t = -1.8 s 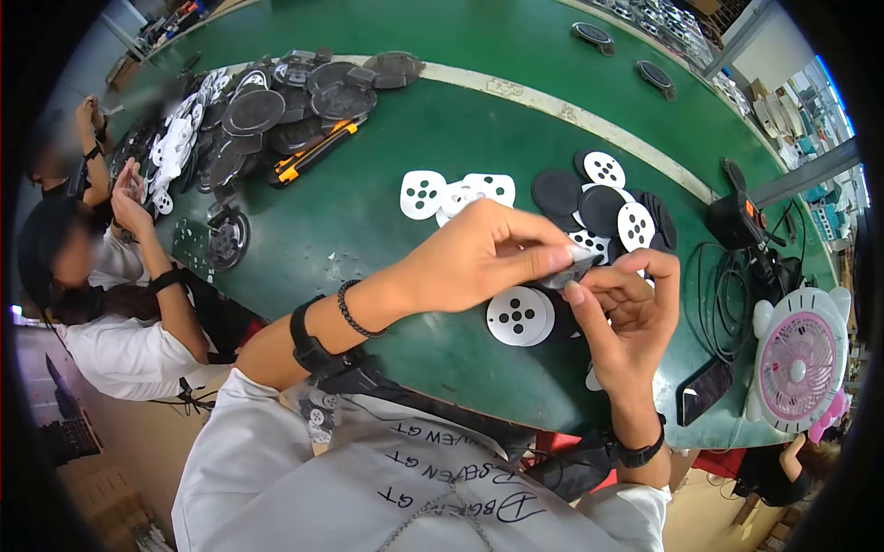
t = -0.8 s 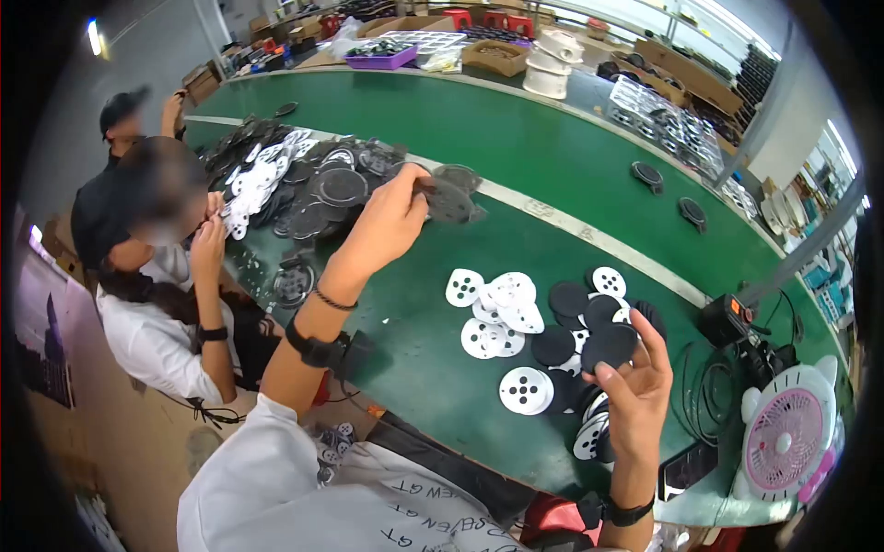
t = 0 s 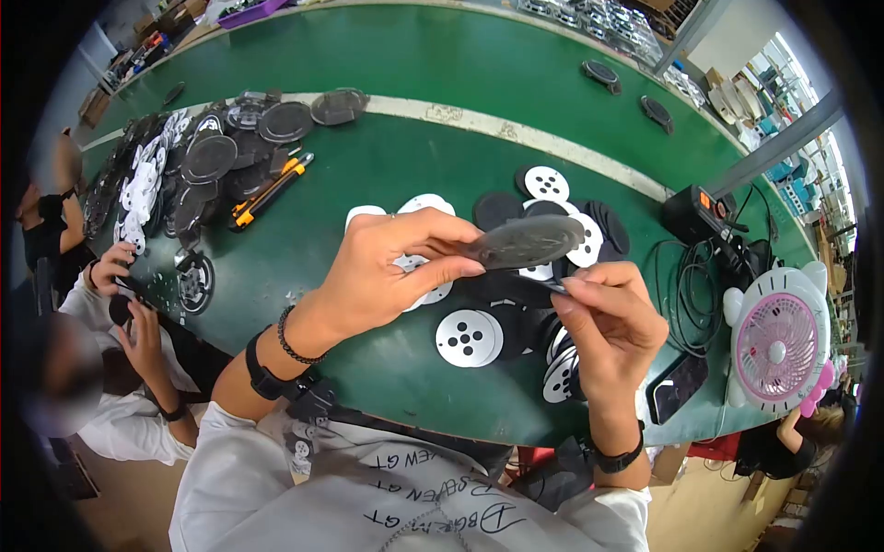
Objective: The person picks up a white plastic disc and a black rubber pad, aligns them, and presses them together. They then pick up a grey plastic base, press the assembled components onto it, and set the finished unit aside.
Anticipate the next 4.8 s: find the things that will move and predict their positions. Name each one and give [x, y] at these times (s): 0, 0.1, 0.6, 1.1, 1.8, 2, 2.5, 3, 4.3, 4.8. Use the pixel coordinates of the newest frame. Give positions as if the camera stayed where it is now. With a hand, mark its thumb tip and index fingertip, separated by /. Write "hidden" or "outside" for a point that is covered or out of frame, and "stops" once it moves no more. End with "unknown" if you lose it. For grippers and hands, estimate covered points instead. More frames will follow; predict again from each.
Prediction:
black rubber pad: [541, 283] [532, 288] [533, 300] [544, 303] [537, 284] [531, 280] [548, 140] [679, 143] stops
grey plastic base: [528, 241] [532, 253] [537, 267] [541, 279] [540, 267] [534, 270] [547, 143] [679, 144] stops
white disc with holes: [584, 239] [584, 239] [584, 239] [584, 239] [584, 239] [584, 239] [584, 239] [585, 250] [513, 277] [509, 283]
black rubber pad: hidden hidden hidden hidden hidden hidden hidden [591, 255] [517, 281] [513, 287]
left hand: [468, 268]/[469, 238] [472, 273]/[479, 245] [472, 278]/[480, 261] [474, 284]/[481, 267] [484, 297]/[482, 276] [487, 300]/[481, 278] [510, 147]/[504, 145] [542, 259]/[541, 206] [528, 278]/[541, 236] [527, 287]/[541, 254]
right hand: [560, 300]/[575, 275] [552, 305]/[562, 297] [550, 316]/[559, 316] [553, 309]/[566, 310] [566, 291]/[617, 279] [572, 278]/[615, 263] [634, 239]/[632, 228] [595, 257]/[612, 235] [558, 298]/[546, 268] [548, 306]/[543, 278]

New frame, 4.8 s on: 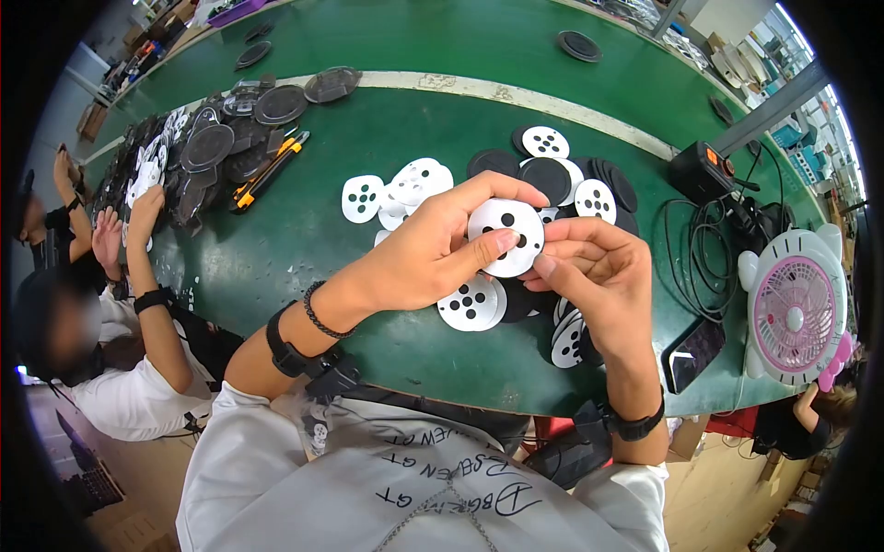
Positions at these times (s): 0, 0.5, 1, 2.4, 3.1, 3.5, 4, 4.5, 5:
white disc with holes: [506, 237] [503, 232] [516, 217] hidden hidden hidden hidden hidden hidden
black rubber pad: [507, 239] [502, 233] [520, 218] [579, 213] [539, 242] [528, 251] [530, 256] [526, 231] [511, 237]
grey plastic base: [331, 84] [331, 84] [331, 84] [345, 76] [498, 163] [523, 223] [533, 229] [528, 216] [524, 202]
left hand: [520, 236]/[535, 204] [513, 231]/[529, 196] [506, 218]/[505, 168] [355, 94]/[343, 75] [448, 176]/[444, 138] [456, 230]/[451, 217] [453, 235]/[462, 227] [474, 248]/[467, 225] [476, 243]/[473, 221]
right hand: [545, 258]/[540, 230] [541, 254]/[540, 224] [549, 245]/[553, 215] [585, 227]/[604, 178] [562, 258]/[575, 233] [552, 274]/[560, 269] [542, 279]/[551, 267] [559, 258]/[565, 227] [546, 272]/[574, 267]

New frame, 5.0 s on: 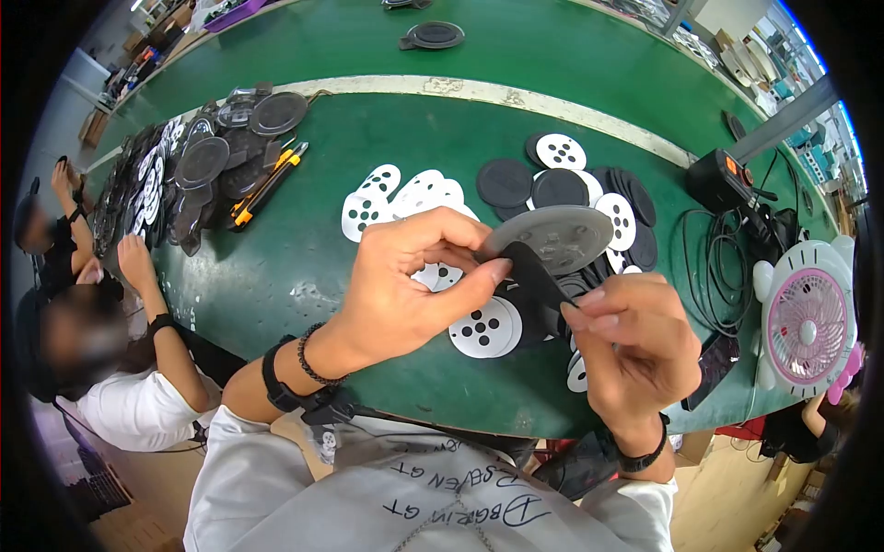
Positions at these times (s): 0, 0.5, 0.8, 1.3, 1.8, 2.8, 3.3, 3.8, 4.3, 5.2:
black rubber pad: [536, 283] [544, 273] [554, 270] [567, 279] [694, 128] stops
grey plastic base: [550, 240] [547, 245] [556, 252] [572, 272] [693, 128] stops
white disc with holes: [617, 221] [617, 221] [617, 221] [617, 221] [613, 219] [527, 240] [522, 245] [545, 270] [379, 188] hidden
black rubber pad: hidden hidden hidden hidden [644, 240] [542, 262] [540, 268] [527, 303] [537, 277] [599, 321]
grey plastic base: [278, 113] [278, 113] [278, 113] [278, 113] [278, 113] [278, 113] [278, 113] [278, 113] [278, 113] [526, 186]
left hand: [491, 275]/[489, 252] [500, 280]/[498, 264] [505, 289]/[501, 270] [502, 287]/[497, 274] [459, 75]/[441, 69] [536, 254]/[539, 193] [536, 267]/[528, 198] [553, 331]/[553, 263] [335, 177]/[333, 161] [463, 210]/[471, 174]
right hand: [569, 310]/[602, 313] [590, 286]/[648, 285] [595, 275]/[648, 275] [593, 261]/[608, 224] [637, 228]/[655, 202] [568, 279]/[564, 223] [569, 279]/[567, 228] [561, 287]/[609, 256] [598, 283]/[598, 248] [594, 301]/[635, 250]

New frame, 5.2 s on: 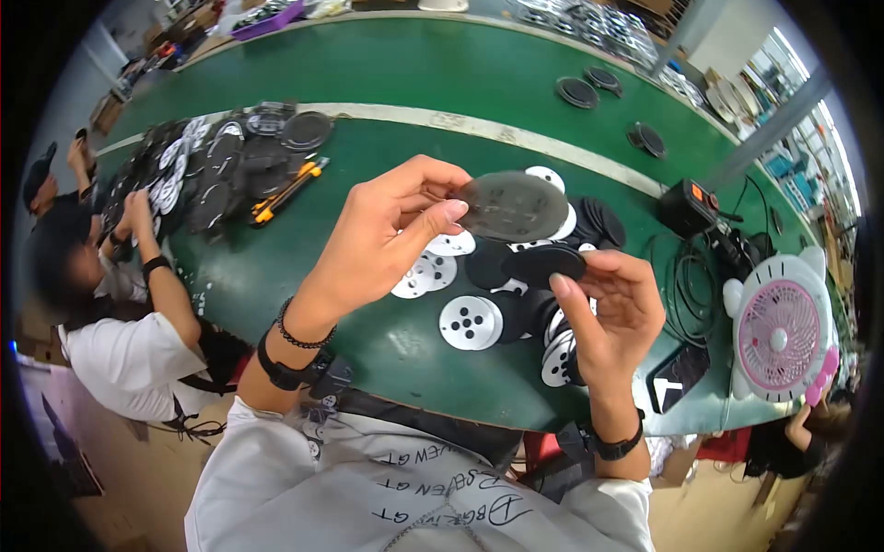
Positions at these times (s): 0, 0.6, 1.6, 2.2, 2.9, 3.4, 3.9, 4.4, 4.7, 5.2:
black rubber pad: [544, 264] [516, 255] [506, 243] [506, 244] [549, 203] [287, 13] stops
grey plastic base: [510, 206] [536, 260] [513, 227] [496, 223] [536, 203] [312, 17] stops
white disc with holes: hidden hidden hidden hidden hidden hidden [542, 260] [513, 258] [506, 248] [496, 247]
black rubber pad: [540, 214] [540, 214] [540, 214] [540, 214] hidden hidden [555, 246] [529, 250] [521, 242] [497, 254]
left hand: [461, 213]/[468, 188] [480, 272]/[475, 252] [477, 274]/[469, 245] [482, 284]/[477, 255] [478, 200]/[475, 189] [546, 265]/[554, 232] [541, 265]/[545, 240] [508, 281]/[517, 219] [511, 270]/[518, 213] [518, 254]/[521, 213]
right hand: [557, 287]/[588, 246] [547, 298]/[556, 295] [545, 288]/[568, 272] [558, 272]/[605, 272] [609, 235]/[609, 216] [603, 242]/[606, 221] [565, 264]/[574, 238] [545, 274]/[554, 242] [546, 274]/[550, 232] [536, 279]/[530, 249]

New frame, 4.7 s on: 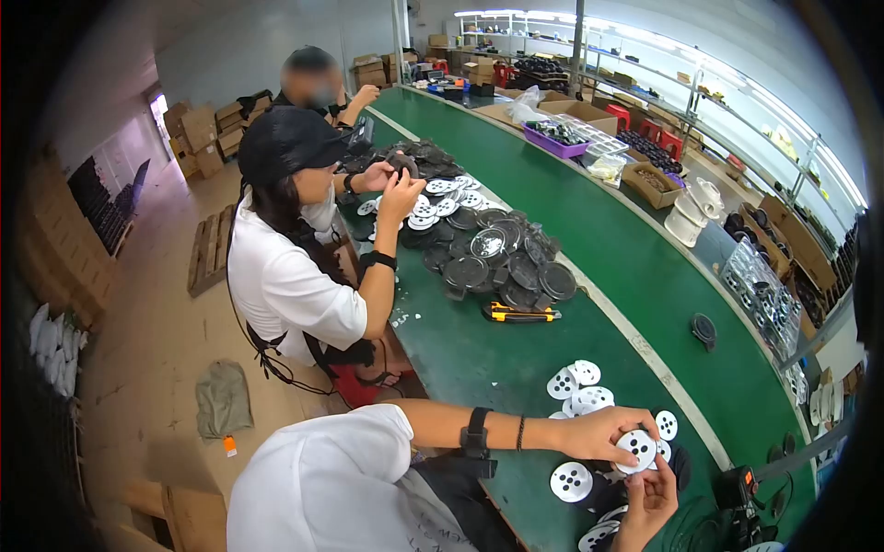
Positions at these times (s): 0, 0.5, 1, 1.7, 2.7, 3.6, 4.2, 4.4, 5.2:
white disc with holes: [635, 451] [631, 448] [638, 461] [637, 450] [631, 472] hidden hidden hidden hidden
black rubber pad: [637, 453] [635, 449] [642, 461] [643, 450] [639, 475] [668, 476] [685, 454] [693, 431] [662, 462]
grey plastic base: [557, 280] [557, 280] [557, 280] [557, 280] [557, 280] [565, 285] [625, 384] [631, 394] [624, 386]
left hand: [634, 464]/[656, 437] [640, 458]/[655, 438] [637, 456]/[649, 436] [642, 460]/[652, 438] [624, 477]/[634, 466] [573, 309]/[568, 265] [616, 409]/[642, 373] [624, 420]/[649, 355] [623, 407]/[640, 364]
right hand: [641, 477]/[659, 456] [636, 476]/[643, 459] [642, 472]/[653, 454] [637, 476]/[653, 453] [633, 482]/[652, 478] [669, 489]/[684, 481] [681, 466]/[708, 441] [682, 452]/[716, 428] [659, 475]/[665, 473]

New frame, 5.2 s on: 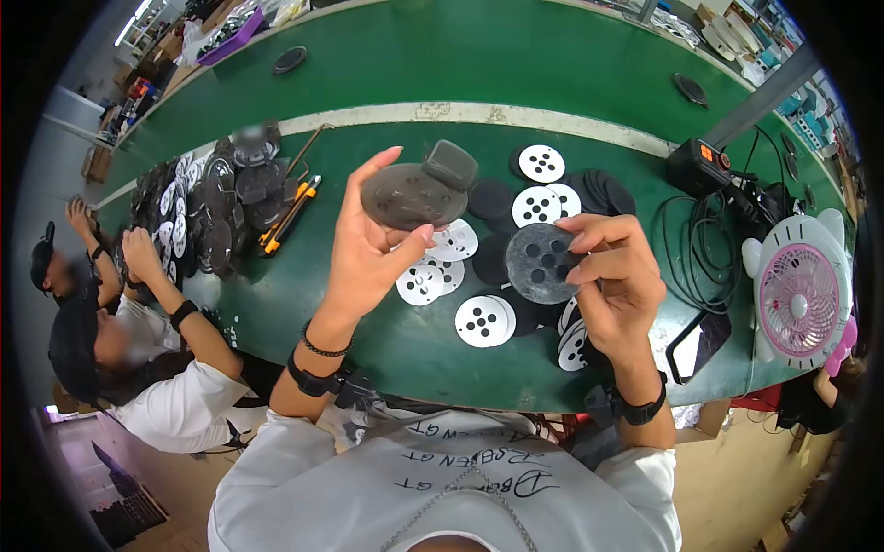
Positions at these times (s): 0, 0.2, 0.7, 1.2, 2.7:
black rubber pad: [544, 264] [547, 263] [538, 269] [508, 268] [514, 292]
grey plastic base: [414, 195] [415, 200] [447, 210] [486, 224] [512, 259]
left hand: [429, 227]/[400, 158] [435, 237]/[403, 178] [437, 233]/[433, 190] [440, 246]/[447, 223] [452, 274]/[457, 258]
right hand: [565, 268]/[569, 269] [557, 272]/[576, 243] [551, 282]/[562, 262] [538, 279]/[541, 267] [523, 309]/[537, 310]

